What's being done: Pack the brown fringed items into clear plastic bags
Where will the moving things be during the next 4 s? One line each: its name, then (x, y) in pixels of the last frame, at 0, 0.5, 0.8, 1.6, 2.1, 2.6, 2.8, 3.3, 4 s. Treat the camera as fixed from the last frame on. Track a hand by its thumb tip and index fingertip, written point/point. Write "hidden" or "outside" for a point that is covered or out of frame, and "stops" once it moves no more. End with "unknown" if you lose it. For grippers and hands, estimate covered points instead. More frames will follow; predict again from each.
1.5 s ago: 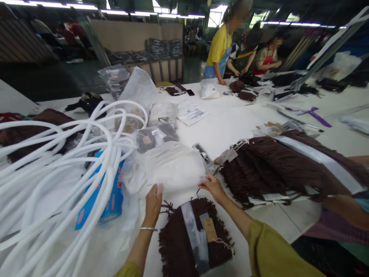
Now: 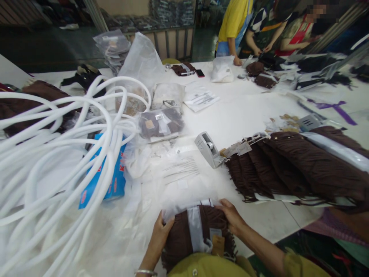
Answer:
brown fringed bundle with white band and tags: (197, 233) (194, 235) (196, 235) (193, 236) (192, 238) (187, 232) (183, 219) (176, 207) (164, 271)
clear plastic bag: (186, 183) (186, 182) (187, 181) (190, 179) (193, 202) (183, 202) (179, 190) (177, 183) (176, 186)
left hand: (173, 215)/(169, 209) (164, 219)/(164, 211) (164, 221)/(165, 215) (167, 219)/(169, 219) (159, 234)/(161, 242) (154, 247)/(157, 251) (158, 229)/(155, 220) (185, 212)/(188, 199) (153, 217)/(156, 212)
right hand: (215, 205)/(220, 205) (221, 210)/(221, 210) (223, 211)/(225, 214) (223, 204)/(223, 206) (224, 243)/(229, 250) (220, 229)/(222, 234) (210, 207)/(212, 210) (206, 214)/(211, 219) (171, 253)/(172, 240)

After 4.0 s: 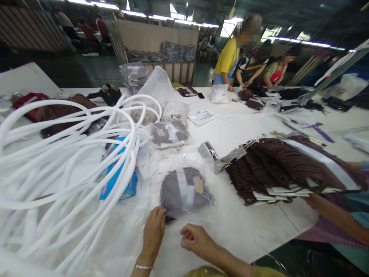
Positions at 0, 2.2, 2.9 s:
clear plastic bag: (184, 185) (196, 175) (188, 173)
left hand: (163, 213)/(166, 209) (194, 161)/(199, 150) (182, 187)/(185, 185)
right hand: (180, 247)/(180, 236) (206, 230)/(208, 218) (214, 196)/(220, 190)

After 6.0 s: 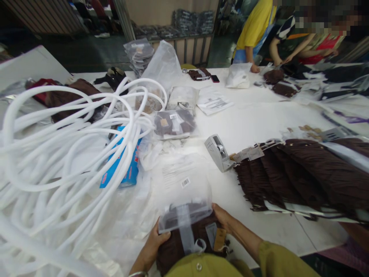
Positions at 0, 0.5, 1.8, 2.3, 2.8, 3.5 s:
brown fringed bundle with white band and tags: (189, 234) (187, 230) (184, 251) (184, 257) outside hidden
clear plastic bag: (184, 191) (185, 192) (183, 194) (184, 204) (185, 214) (186, 249)
left hand: (170, 232)/(171, 214) (167, 223)/(158, 216) unknown
right hand: (202, 203)/(198, 207) (216, 219)/(215, 223) (215, 237)/(217, 239) (218, 240)/(224, 240) unknown

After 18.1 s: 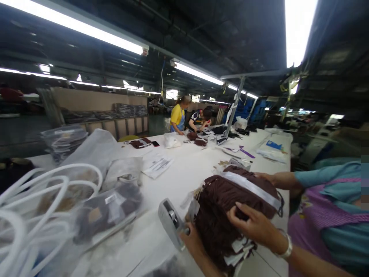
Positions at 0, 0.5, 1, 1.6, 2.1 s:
right hand: (238, 214)/(233, 212) (247, 215)/(241, 218) outside outside outside

